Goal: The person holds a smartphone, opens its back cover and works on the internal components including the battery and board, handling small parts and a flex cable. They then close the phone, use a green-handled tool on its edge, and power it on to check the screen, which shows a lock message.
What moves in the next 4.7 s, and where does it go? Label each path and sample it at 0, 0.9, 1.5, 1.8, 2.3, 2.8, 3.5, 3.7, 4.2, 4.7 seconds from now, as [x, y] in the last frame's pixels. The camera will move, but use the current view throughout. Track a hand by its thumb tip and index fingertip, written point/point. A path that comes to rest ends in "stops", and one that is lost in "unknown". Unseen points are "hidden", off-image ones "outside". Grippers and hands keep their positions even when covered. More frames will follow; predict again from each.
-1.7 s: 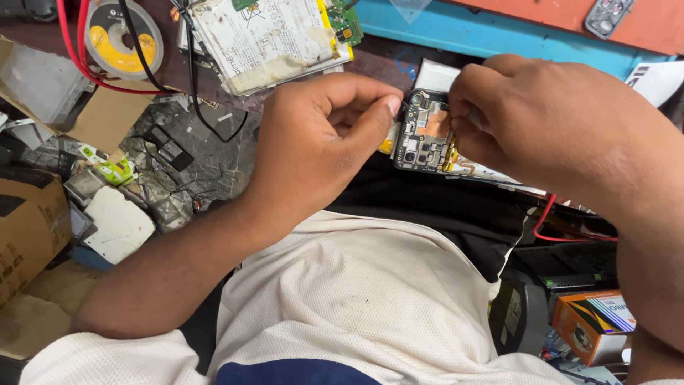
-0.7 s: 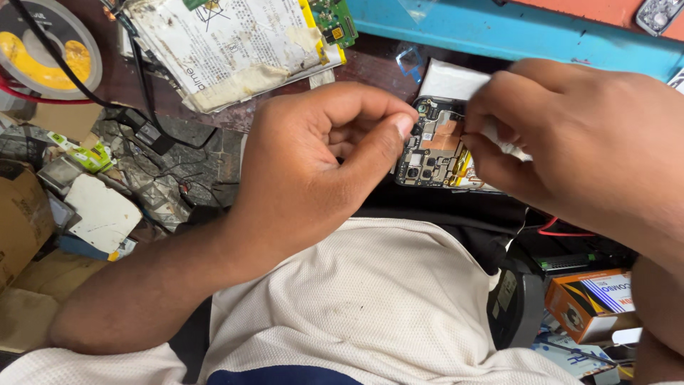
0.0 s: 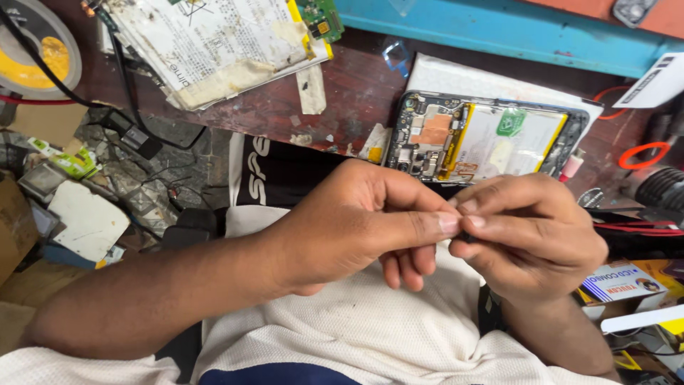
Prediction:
blue smartphone with open back: [486, 141] [486, 141] [486, 141] [486, 141] [463, 151] [469, 161] [469, 171] [464, 169] [467, 185] [515, 210]
tiny black phone component: [460, 219] [405, 100] [409, 96] [417, 96] hidden hidden hidden hidden hidden hidden
left hand: [444, 218]/[455, 233] [389, 109]/[388, 99] [405, 106]/[395, 97] [413, 103]/[397, 98] [406, 181]/[406, 92] [389, 199]/[399, 102] [386, 204]/[394, 112] [385, 203]/[394, 111] [378, 217]/[403, 131] [434, 243]/[446, 192]
right hand: [453, 238]/[477, 213] [430, 109]/[428, 89] [461, 87]/[465, 62] [436, 105]/[446, 83] [434, 109]/[441, 87] [457, 101]/[466, 85] [456, 148]/[483, 123] [435, 144]/[478, 117] [488, 144]/[509, 126] [502, 226]/[530, 233]

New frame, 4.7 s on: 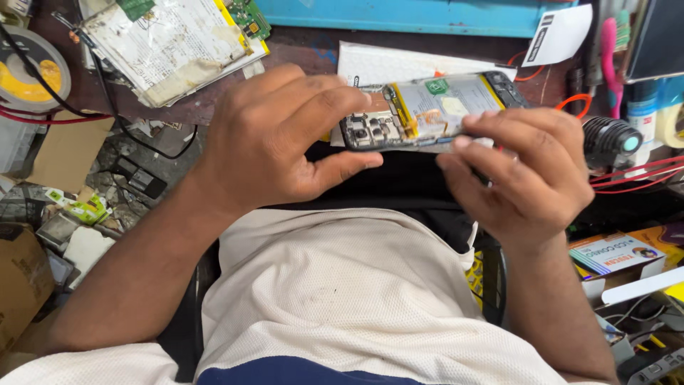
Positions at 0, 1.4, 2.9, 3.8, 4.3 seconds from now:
blue smartphone with open back: [433, 111] [408, 92] [402, 90] stops
left hand: [374, 162]/[366, 100] [381, 124]/[362, 76] [369, 99]/[345, 77] [366, 95]/[329, 95] [366, 95]/[331, 91]
right hand: [440, 146]/[458, 139] [455, 83]/[446, 76] [443, 68]/[430, 65] [451, 68]/[432, 62] [446, 66]/[431, 59]

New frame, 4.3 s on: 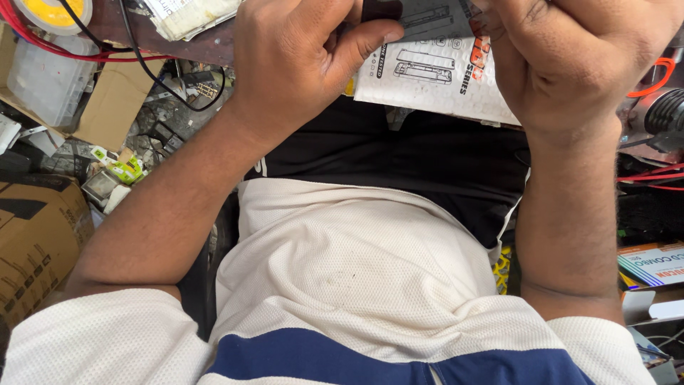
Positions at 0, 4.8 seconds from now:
blue smartphone with open back: [436, 17] outside
left hand: [394, 36]/[353, 29] [396, 37]/outside

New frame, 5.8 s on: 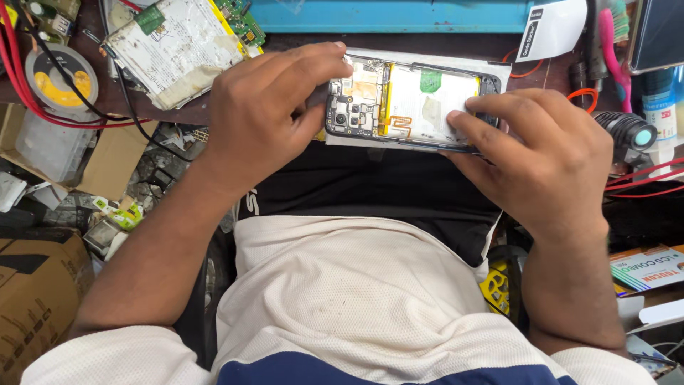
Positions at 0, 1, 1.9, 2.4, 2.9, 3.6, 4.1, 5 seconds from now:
blue smartphone with open back: [415, 104] [426, 95] [433, 85] [425, 89] [415, 97] [412, 100] [422, 91] [420, 94]
black motherboard cover with graphite sheet: hidden hidden hidden hidden outside [330, 16] [361, 117] [373, 102]
left hand: [320, 94]/[339, 70] [387, 144]/[381, 53] [398, 145]/[386, 29] [396, 127]/[359, 61] [326, 10]/outside [285, 60]/[287, 76] [314, 124]/[314, 127] [327, 113]/[327, 114]
right hand: [457, 151]/[458, 121] [455, 136]/[462, 108] [454, 133]/[472, 103] [441, 136]/[461, 110] [434, 139]/[450, 114] [431, 141]/[446, 119] [435, 138]/[445, 114] [431, 136]/[451, 115]

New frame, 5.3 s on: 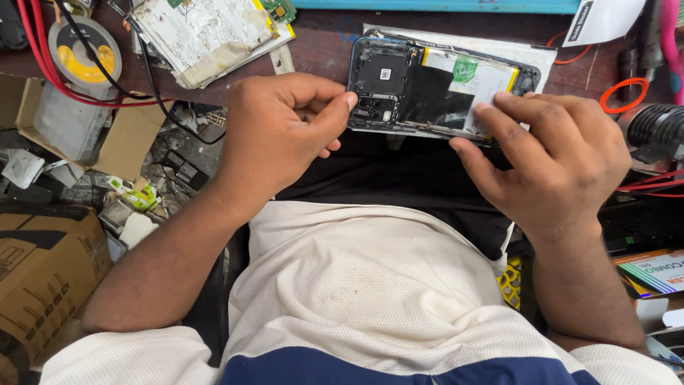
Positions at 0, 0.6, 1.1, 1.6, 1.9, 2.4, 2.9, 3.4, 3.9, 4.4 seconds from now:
blue smartphone with open back: [446, 89] [450, 85] [454, 78] [454, 82] [450, 80] [450, 94] [438, 115] [411, 179] [395, 199] [390, 246]
black motherboard cover with graphite sheet: [399, 88] [403, 83] [407, 75] [413, 74] [413, 72] [409, 87] [386, 113] [360, 179] [349, 195] [355, 246]
left hand: [351, 98]/[349, 102] [355, 91]/[354, 93] [361, 78]/[360, 81] [371, 71]/[365, 77] [371, 73]/[357, 78] [374, 89]/[370, 67] [358, 108]/[365, 100] [329, 174]/[333, 162] [322, 192]/[324, 180] [332, 243]/[337, 230]
right hand: [464, 133]/[489, 114] [431, 137]/[450, 130] [425, 125]/[440, 123] [461, 136]/[500, 92] [456, 139]/[510, 69] [444, 140]/[522, 65] [486, 151]/[538, 69] [507, 169]/[502, 151] [474, 226]/[465, 208] [464, 261]/[458, 240]

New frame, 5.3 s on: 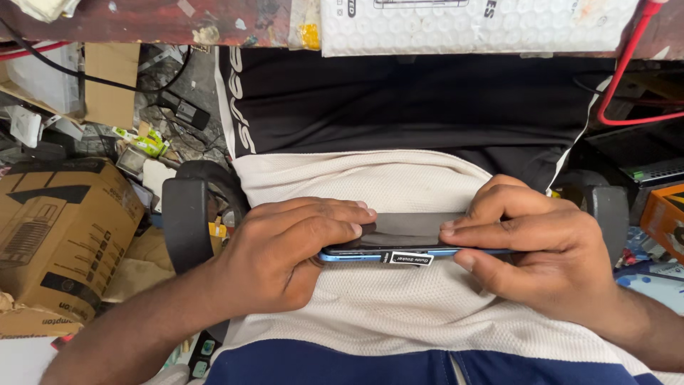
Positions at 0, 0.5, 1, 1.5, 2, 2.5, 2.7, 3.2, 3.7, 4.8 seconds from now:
blue smartphone with open back: [415, 240] [414, 237] [420, 236] [404, 253] [437, 242] [475, 232] [462, 233] [472, 214] [486, 199] [557, 240]
black motherboard cover with graphite sheet: hidden hidden hidden hidden hidden [482, 236] [477, 224] [491, 190] [516, 176] hidden
left hand: [319, 248]/[352, 230] [373, 269]/[370, 232] [395, 296]/[387, 233] [352, 258]/[324, 277] [377, 271]/[382, 237] [510, 320]/[506, 228] [442, 267]/[472, 187] [431, 227]/[454, 174] [415, 207]/[446, 176] [455, 315]/[467, 294]
right hand: [461, 261]/[452, 236] [453, 255]/[449, 227] [447, 264]/[447, 238] [438, 293]/[444, 289] [490, 252]/[488, 230] [509, 252]/[493, 211] [517, 223]/[500, 203] [526, 199]/[514, 174] [567, 182]/[540, 160] [617, 200]/[571, 211]

